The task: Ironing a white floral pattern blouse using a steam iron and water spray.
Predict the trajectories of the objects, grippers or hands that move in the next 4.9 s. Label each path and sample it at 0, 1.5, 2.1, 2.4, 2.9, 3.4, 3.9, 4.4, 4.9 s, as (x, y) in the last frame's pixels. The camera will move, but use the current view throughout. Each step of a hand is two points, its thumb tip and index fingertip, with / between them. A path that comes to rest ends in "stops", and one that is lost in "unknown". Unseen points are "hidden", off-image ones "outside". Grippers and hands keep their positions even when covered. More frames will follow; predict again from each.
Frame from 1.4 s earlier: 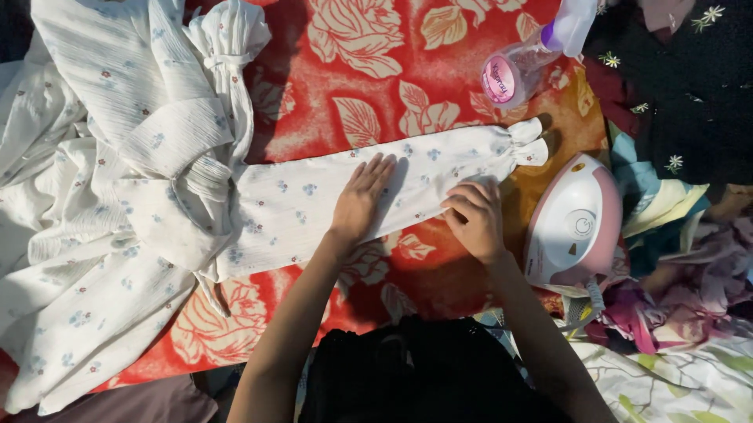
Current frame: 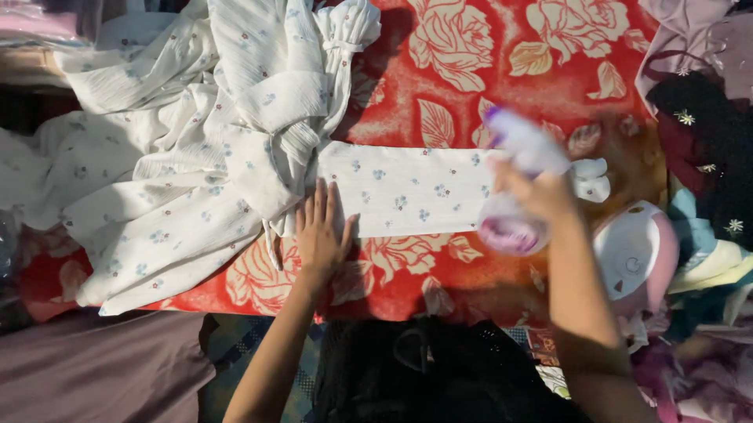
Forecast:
pink and purple spray bottle: (521, 182) (498, 267) (613, 81) (604, 76) stops
pink and white steam iron: (635, 258) (635, 258) (635, 258) (635, 258) (524, 220) (398, 197) (382, 192) (375, 195) (363, 215)
left hand: (354, 216)/(326, 182) (315, 242)/(283, 221) (298, 248)/(279, 229) (287, 246)/(273, 224) (296, 231)/(266, 218) (296, 233)/(271, 214) (298, 237)/(270, 219) (280, 220)/(277, 224) (277, 222)/(274, 222)
right hand: (497, 157)/(496, 142) (473, 245)/(479, 219) (598, 71)/(674, 52) (647, 205)/(693, 205) (530, 207)/(550, 179) (383, 179)/(385, 155) (365, 176)/(366, 154) (360, 192)/(359, 169) (345, 225)/(339, 203)

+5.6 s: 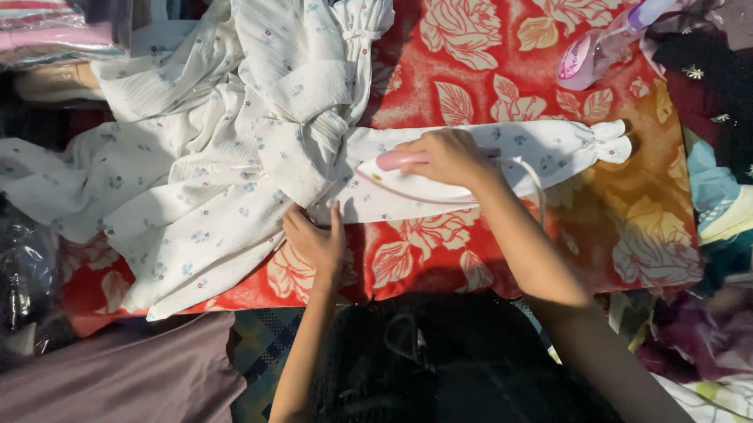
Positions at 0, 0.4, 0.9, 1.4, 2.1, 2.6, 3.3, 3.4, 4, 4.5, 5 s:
pink and white steam iron: (424, 174) (480, 167) (444, 165) (419, 169) (409, 189) (495, 174) (596, 193) (603, 191) (616, 186) (601, 179) (580, 175)
left hand: (328, 203)/(301, 204) (333, 204)/(296, 201) (331, 207)/(297, 202) (327, 207)/(298, 201) (315, 210)/(303, 208) (385, 198)/(363, 172) (439, 186)/(415, 145) (439, 187)/(416, 145) (439, 188)/(417, 146) (440, 189)/(416, 148) (405, 178)/(378, 140)
right hand: (402, 179)/(393, 158) (455, 171)/(449, 148) (418, 155)/(421, 135) (390, 165)/(389, 144) (375, 195)/(373, 176) (466, 172)/(464, 150) (568, 158)/(585, 156) (571, 157)/(590, 157) (591, 152)/(610, 157) (552, 151)/(566, 143) (512, 161)/(516, 149)

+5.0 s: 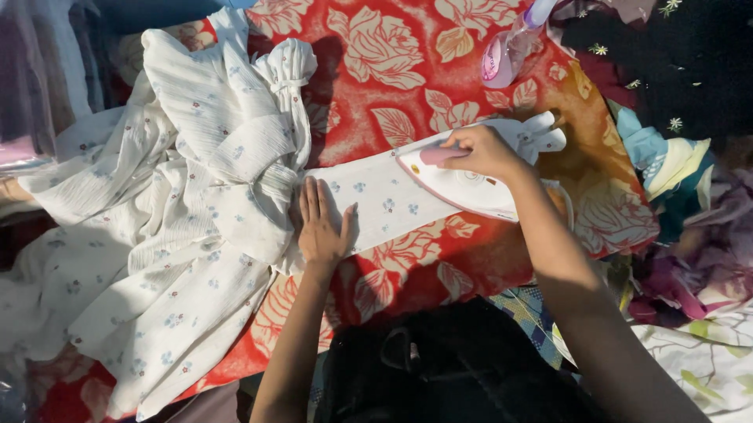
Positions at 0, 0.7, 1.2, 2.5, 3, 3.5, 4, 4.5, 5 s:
white floral blouse: (209, 209) (209, 209) (209, 209) (232, 203) (242, 186) (255, 141) (235, 121) (232, 182) (225, 192)
pink and white steam iron: (461, 176) (391, 199) (531, 170) (582, 134) stops
left hand: (350, 208)/(314, 181) (335, 210)/(308, 183) (353, 215)/(330, 183) (290, 258)/(279, 263) (356, 212)/(306, 228) (383, 121)/(363, 129) (55, 166)/(52, 109) (126, 318)/(102, 339) outside
right hand: (442, 164)/(443, 152) (365, 205)/(361, 185) (515, 142)/(526, 127) (324, 109)/(323, 101) outside outside outside (382, 119)/(386, 109) (361, 142)/(359, 127)

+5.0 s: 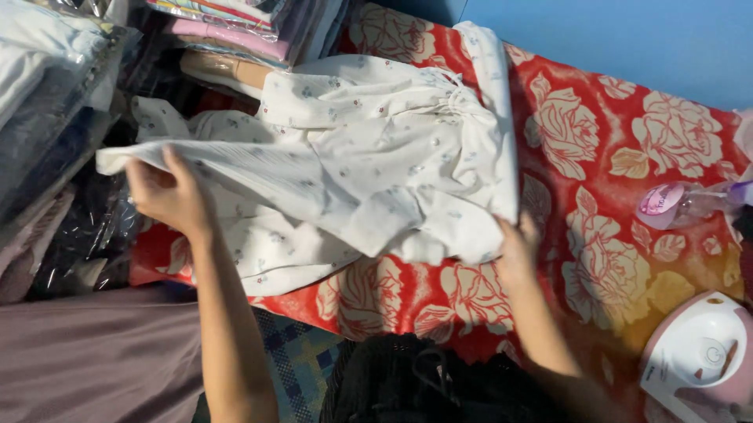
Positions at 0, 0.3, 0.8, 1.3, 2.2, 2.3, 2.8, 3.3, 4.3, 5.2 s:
white floral blouse: (347, 170) (334, 172) (341, 168) (340, 174) (377, 142) (368, 149) (341, 175) (342, 172) (350, 179) (345, 180)
left hand: (166, 145)/(160, 147) (348, 211)/(330, 195) (423, 251)/(429, 233) (371, 277)/(360, 259) (349, 93)/(369, 6) (341, 139)/(351, 66) (266, 166)/(258, 135) (365, 284)/(371, 255) (448, 282)/(438, 236) (390, 283)/(401, 265)
right hand: (498, 217)/(502, 204) (431, 236)/(428, 228) (503, 140)/(494, 138) (550, 138)/(534, 126) (642, 164)/(655, 161) (576, 177)/(576, 172) (582, 128)/(592, 121) (633, 265)/(647, 263) (561, 225)/(588, 204) (567, 250)/(585, 260)

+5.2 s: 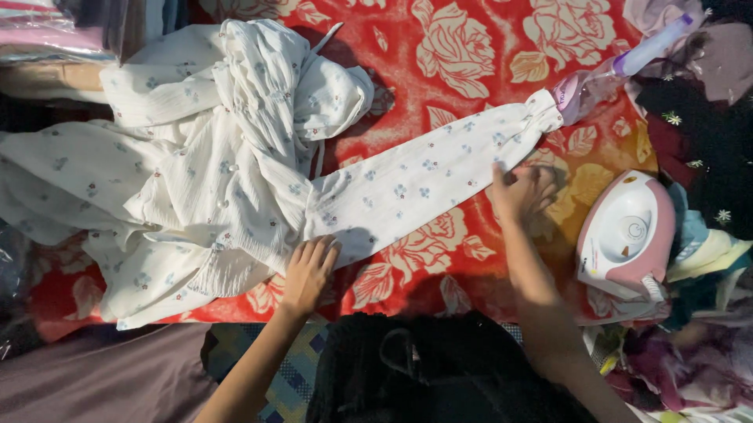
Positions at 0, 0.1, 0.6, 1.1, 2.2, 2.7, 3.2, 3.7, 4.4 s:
white floral blouse: (229, 176) (229, 175) (229, 177) (227, 172) (245, 179) stops
pink and purple spray bottle: (609, 73) (609, 73) (609, 73) (609, 73) (609, 73) (547, 205) (452, 315) (524, 297) (659, 136)
left hand: (328, 265)/(334, 242) (326, 264)/(328, 243) (322, 267)/(328, 243) (333, 280)/(326, 252) (378, 220)/(349, 178) (373, 242)/(346, 207) (357, 294)/(334, 259) (361, 295)/(324, 264) (338, 263)/(291, 266)
right hand: (495, 170)/(513, 174) (489, 177)/(500, 183) (493, 172)/(501, 178) (494, 170)/(501, 177) (565, 88)/(656, 88) (527, 188)/(541, 165) (435, 294)/(439, 267) (522, 266)/(527, 251) (655, 119)/(712, 115)

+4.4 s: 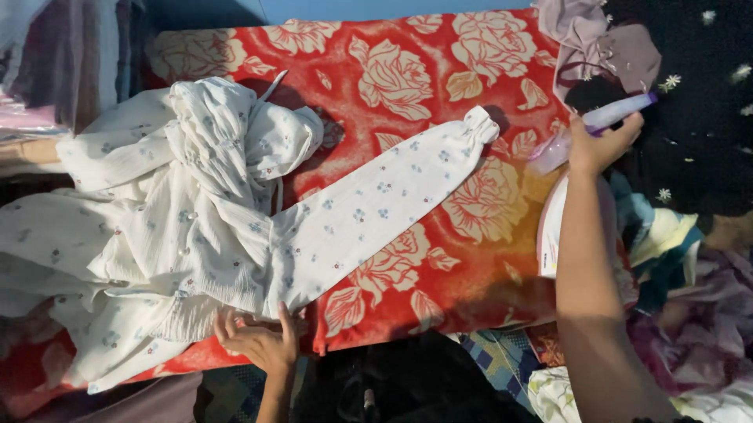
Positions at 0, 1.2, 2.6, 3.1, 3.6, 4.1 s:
pink and purple spray bottle: (582, 132) (552, 143) stops
pink and white steam iron: (571, 229) (345, 217) (313, 255) (321, 268) (360, 236) (359, 218)
left hand: (280, 304)/(228, 314) (259, 305)/(226, 296) (252, 312)/(225, 302) (261, 311)/(235, 305) (269, 316)/(236, 326) (310, 259)/(273, 225)
right hand: (576, 115)/(626, 104) (359, 214)/(337, 193) (303, 267)/(306, 248) (310, 283)/(312, 263) (346, 230)/(354, 215) (346, 211)/(358, 194)

